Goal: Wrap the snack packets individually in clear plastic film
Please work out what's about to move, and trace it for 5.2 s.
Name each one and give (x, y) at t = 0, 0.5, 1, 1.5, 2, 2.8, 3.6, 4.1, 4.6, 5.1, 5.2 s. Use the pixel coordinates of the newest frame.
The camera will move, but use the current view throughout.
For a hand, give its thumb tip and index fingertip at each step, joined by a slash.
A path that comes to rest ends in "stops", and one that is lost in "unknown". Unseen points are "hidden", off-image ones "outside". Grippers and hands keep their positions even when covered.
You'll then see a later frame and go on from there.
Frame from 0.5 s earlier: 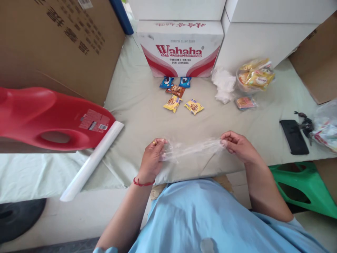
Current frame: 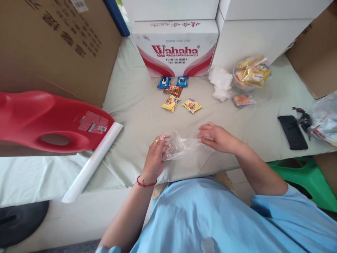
brown snack packet: (173, 90) (173, 90) (173, 90) (173, 90) (173, 90) (173, 90) (173, 90) (175, 86) (189, 138) (192, 139) (194, 138)
left hand: (166, 137)/(170, 137) (153, 145)/(149, 143) (173, 147)/(175, 143) (170, 143)/(167, 146) (162, 142)/(160, 148) (143, 144)/(142, 144) (176, 140)/(172, 127) stops
right hand: (199, 143)/(198, 141) (203, 130)/(207, 133) (201, 130)/(204, 133) (209, 127)/(210, 133) (211, 127)/(213, 133) (211, 133)/(210, 136) (203, 101)/(201, 103) (179, 91)/(179, 87) (189, 133)/(195, 138) (194, 144)/(188, 135) (196, 141)/(190, 133)

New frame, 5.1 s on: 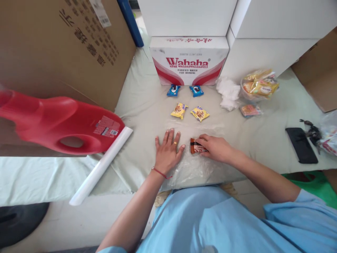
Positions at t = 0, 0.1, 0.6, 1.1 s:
right hand: (202, 152)/(196, 142) (203, 149)/(197, 141) (198, 127)/(195, 123) (202, 112)/(204, 108)

